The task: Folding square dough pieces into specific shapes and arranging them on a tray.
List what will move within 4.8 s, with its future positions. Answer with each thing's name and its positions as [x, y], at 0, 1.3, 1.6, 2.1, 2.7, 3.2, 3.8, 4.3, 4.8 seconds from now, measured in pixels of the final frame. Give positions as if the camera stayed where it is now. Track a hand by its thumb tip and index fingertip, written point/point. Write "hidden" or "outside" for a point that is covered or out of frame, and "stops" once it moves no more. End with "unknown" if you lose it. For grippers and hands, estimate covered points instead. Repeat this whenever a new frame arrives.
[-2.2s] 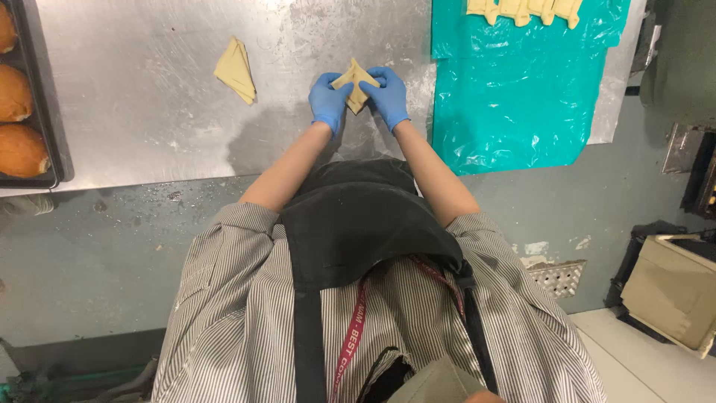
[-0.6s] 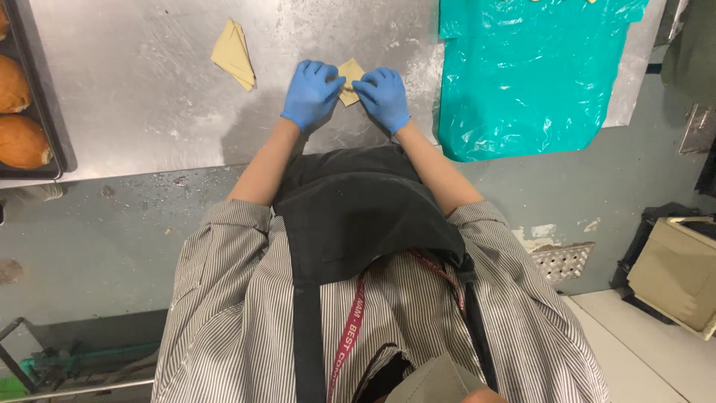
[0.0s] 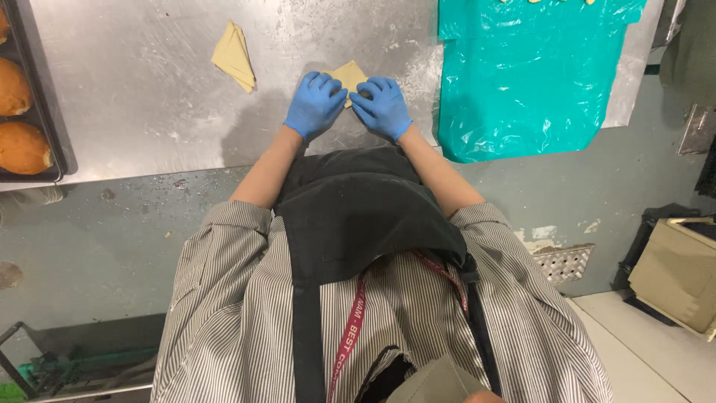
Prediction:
left hand: [343, 102]/[343, 94] [339, 112]/[339, 97] [347, 117]/[342, 105] [345, 106]/[342, 99] [342, 112]/[341, 102] [348, 108]/[348, 97] [340, 90]/[334, 84] [342, 81]/[334, 81] [345, 77]/[338, 75]
right hand: [354, 106]/[351, 95] [365, 105]/[360, 92] [350, 112]/[351, 106] [347, 109]/[354, 103] [346, 111]/[349, 102] [351, 73]/[354, 68] [362, 93]/[372, 85] [362, 89]/[370, 87] [353, 78]/[358, 72]

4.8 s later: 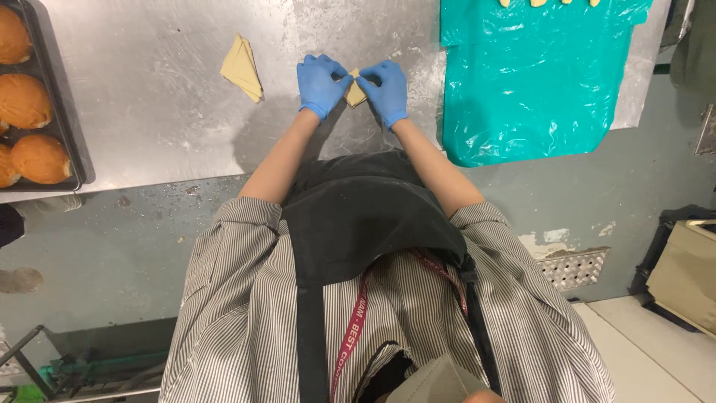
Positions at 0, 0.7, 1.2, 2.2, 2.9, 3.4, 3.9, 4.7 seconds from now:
square pastry dough piece: [356, 88] [354, 87] [360, 88] [357, 87] [364, 87] [610, 17] outside outside
left hand: [351, 79]/[344, 78] [338, 86]/[336, 81] [355, 107]/[356, 87] [344, 85]/[339, 67] [371, 89]/[365, 70] [409, 69]/[401, 64] [405, 61]/[394, 55] [405, 62]/[394, 55]
right hand: [359, 80]/[364, 74] [369, 93]/[376, 88] [370, 103]/[380, 89] [378, 99]/[381, 79] [371, 98]/[370, 87] [615, 15]/[623, 2] outside outside

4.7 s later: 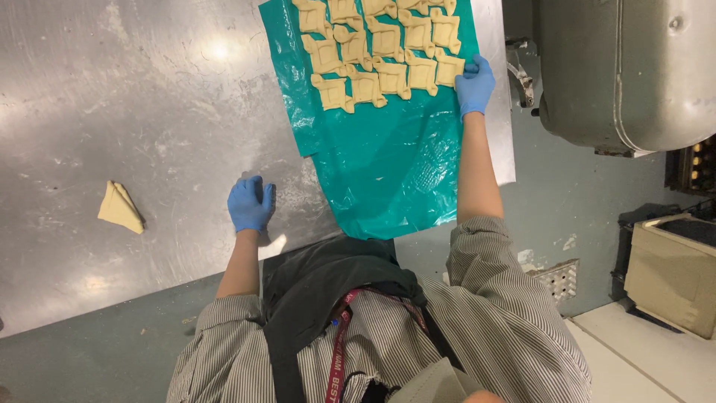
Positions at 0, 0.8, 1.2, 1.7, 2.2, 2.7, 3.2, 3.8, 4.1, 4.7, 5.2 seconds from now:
square pastry dough piece: [449, 71] [425, 84] stops
square pastry dough piece: [119, 207] [119, 207] [143, 192] [150, 179] [148, 176] [229, 170] [245, 170] [250, 167] [255, 169] [259, 178] [254, 180]
left hand: [271, 185]/[260, 181] [272, 185]/[264, 178] [121, 217]/[100, 218] [135, 200]/[106, 203] [140, 203]/[112, 200] [214, 192]/[202, 182] [228, 186]/[222, 178] [217, 181]/[213, 174] [230, 182]/[222, 176] [232, 184]/[222, 178] [224, 197]/[213, 184]
right hand: [457, 75]/[473, 55] [313, 168]/[305, 153] [269, 209]/[263, 189] [272, 205]/[267, 184] [272, 202]/[267, 183] [221, 206]/[216, 191] [235, 189]/[233, 178] [246, 174]/[243, 169] [243, 178]/[249, 170] [246, 177]/[255, 174] [250, 198]/[247, 191]

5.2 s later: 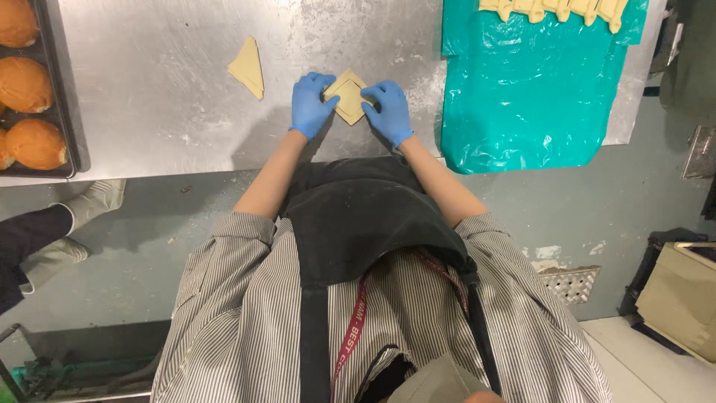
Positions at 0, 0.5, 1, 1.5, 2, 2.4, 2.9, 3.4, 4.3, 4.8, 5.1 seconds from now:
left hand: [338, 97]/[333, 80] [338, 98]/[341, 92] [338, 119]/[340, 114] [346, 131]/[342, 120] [348, 139]/[344, 128] [345, 106]/[337, 93] [342, 119]/[337, 115] [340, 98]/[337, 91] [346, 129]/[350, 121] [339, 121]/[335, 111] [337, 104]/[331, 105]
right hand: [363, 106]/[363, 96] [357, 94]/[358, 79] [358, 121]/[353, 113] [356, 128]/[349, 119] [351, 133]/[353, 125] [351, 105]/[359, 103] [355, 116]/[360, 107] [350, 98]/[355, 95] [348, 100]/[354, 92] [346, 108]/[345, 94] [349, 100]/[349, 93]

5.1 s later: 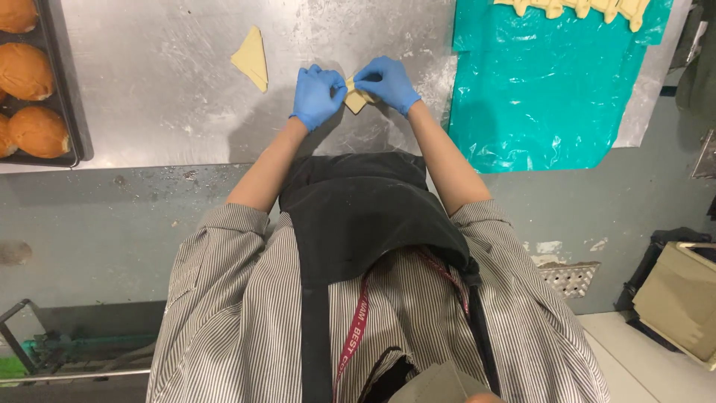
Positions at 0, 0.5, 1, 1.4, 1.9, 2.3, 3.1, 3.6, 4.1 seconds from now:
square pastry dough piece: [356, 96] [361, 92] [367, 91] [361, 94] [361, 89] [357, 90] [405, 95] [465, 40] [465, 41]
left hand: [346, 90]/[340, 90] [351, 91]/[346, 84] [364, 109]/[362, 89] [358, 114]/[357, 86] [350, 113]/[354, 84] [343, 91]/[341, 67] [397, 97]/[396, 86] [351, 84]/[335, 61] [353, 84]/[339, 61]
right hand: [358, 85]/[359, 78] [369, 72]/[371, 70] [370, 101]/[375, 93] [369, 114]/[365, 97] [364, 119]/[362, 94] [367, 114]/[366, 89] [393, 104]/[391, 92] [464, 39]/[466, 29] [467, 44]/[476, 35]

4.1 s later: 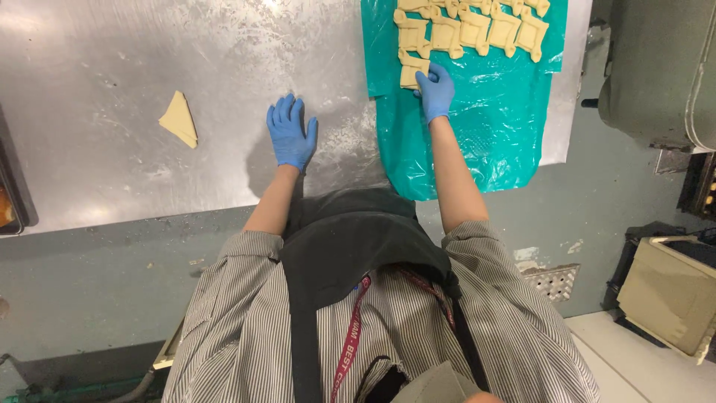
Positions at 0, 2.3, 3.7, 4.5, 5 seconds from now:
square pastry dough piece: [414, 72] hidden [420, 97] stops
square pastry dough piece: [179, 120] outside [257, 196] [279, 188] [274, 195]
pile of folded dough triangles: hidden outside [155, 110] stops
left hand: [316, 120]/[299, 101] [189, 110]/[164, 100] [298, 146]/[297, 137] [293, 143]/[289, 139] [292, 147]/[284, 135]
right hand: [418, 73]/[425, 63] outside [311, 145]/[310, 137] [318, 143]/[324, 138] [318, 155]/[327, 139]

